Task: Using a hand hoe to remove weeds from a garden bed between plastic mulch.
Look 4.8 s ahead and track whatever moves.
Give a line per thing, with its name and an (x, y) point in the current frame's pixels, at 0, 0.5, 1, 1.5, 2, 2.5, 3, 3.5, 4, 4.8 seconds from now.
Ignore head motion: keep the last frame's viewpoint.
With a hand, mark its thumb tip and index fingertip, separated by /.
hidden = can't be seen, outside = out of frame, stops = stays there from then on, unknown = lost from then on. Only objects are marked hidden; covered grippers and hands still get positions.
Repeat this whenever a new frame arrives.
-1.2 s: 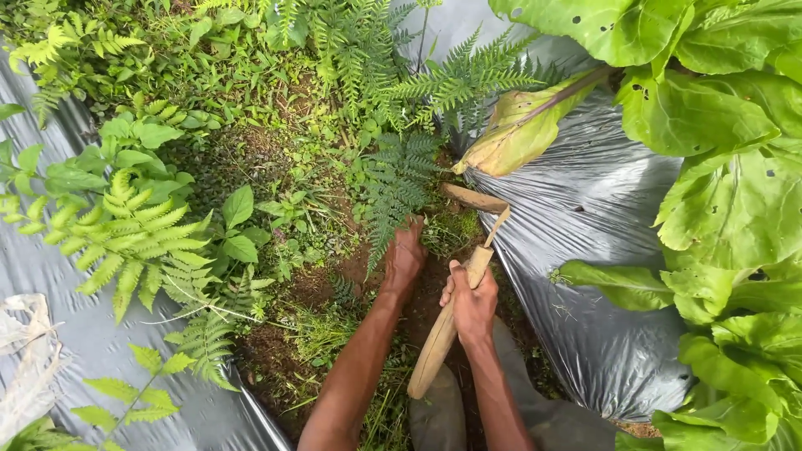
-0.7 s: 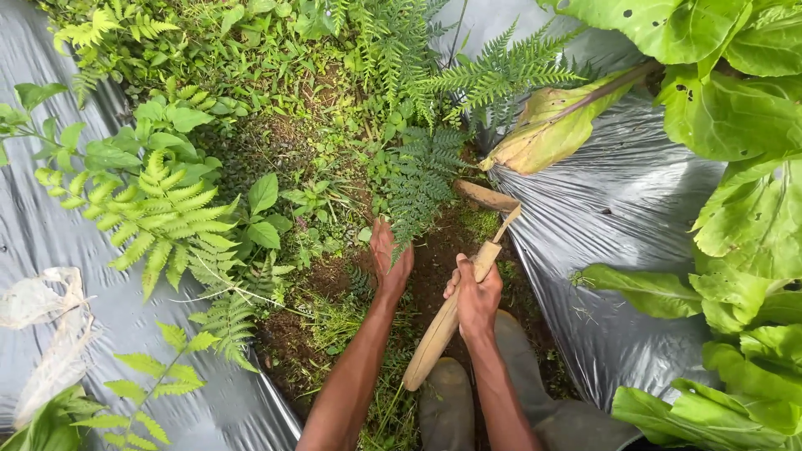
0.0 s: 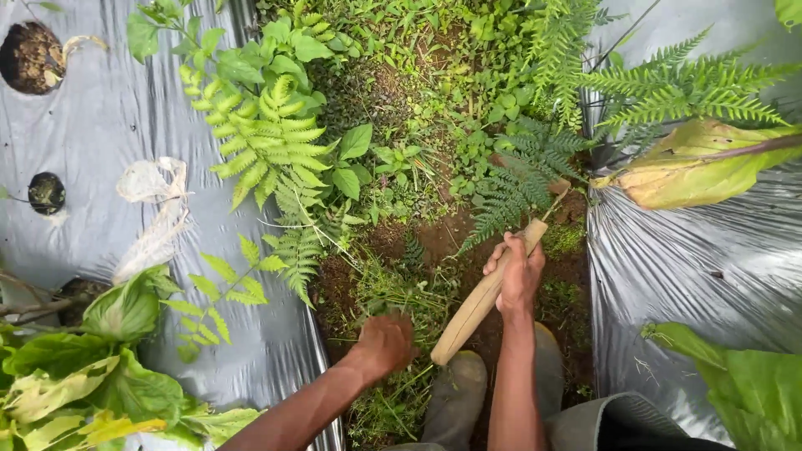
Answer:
hand hoe with wooden handle: (499, 278) (491, 269) (484, 270) (466, 279) (447, 287) (454, 290) (469, 295) (446, 308) (513, 309) (454, 303)
handful of green weeds: (381, 308) (408, 302) hidden hidden hidden hidden hidden hidden hidden hidden
left hand: (416, 349)/(398, 328) (386, 331)/(400, 307) (442, 263)/(446, 252) (413, 242)/(435, 213) (380, 249)/(397, 227) (382, 248)/(390, 240) (409, 237)/(403, 205) (417, 252)/(417, 227) (410, 257)/(414, 244) (398, 280)/(404, 274)
right hand: (508, 233)/(509, 237) (504, 228)/(496, 236) (495, 230)/(487, 236) (466, 251)/(463, 257) (452, 248)/(449, 257) (452, 245)/(449, 260) (461, 252)/(458, 262) (441, 272)/(442, 283) (496, 269)/(493, 282) (449, 261)/(446, 274)

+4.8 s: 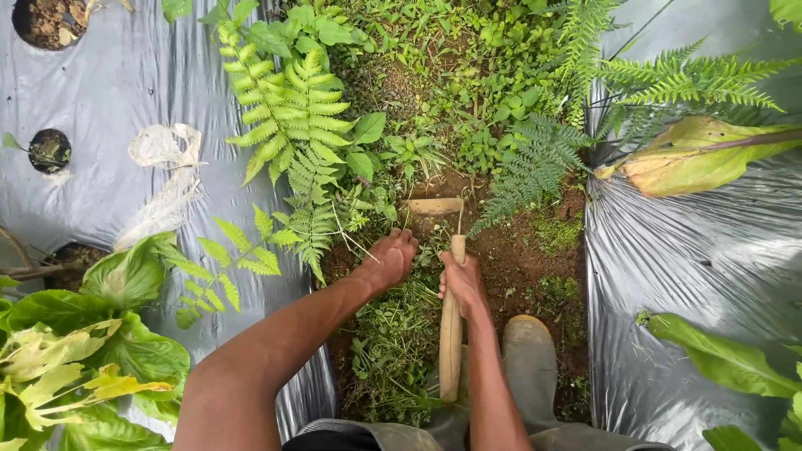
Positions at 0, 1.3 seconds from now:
hand hoe with wooden handle: (454, 291) (472, 276)
right hand: (450, 249)/(446, 263) (466, 245)/(460, 258)

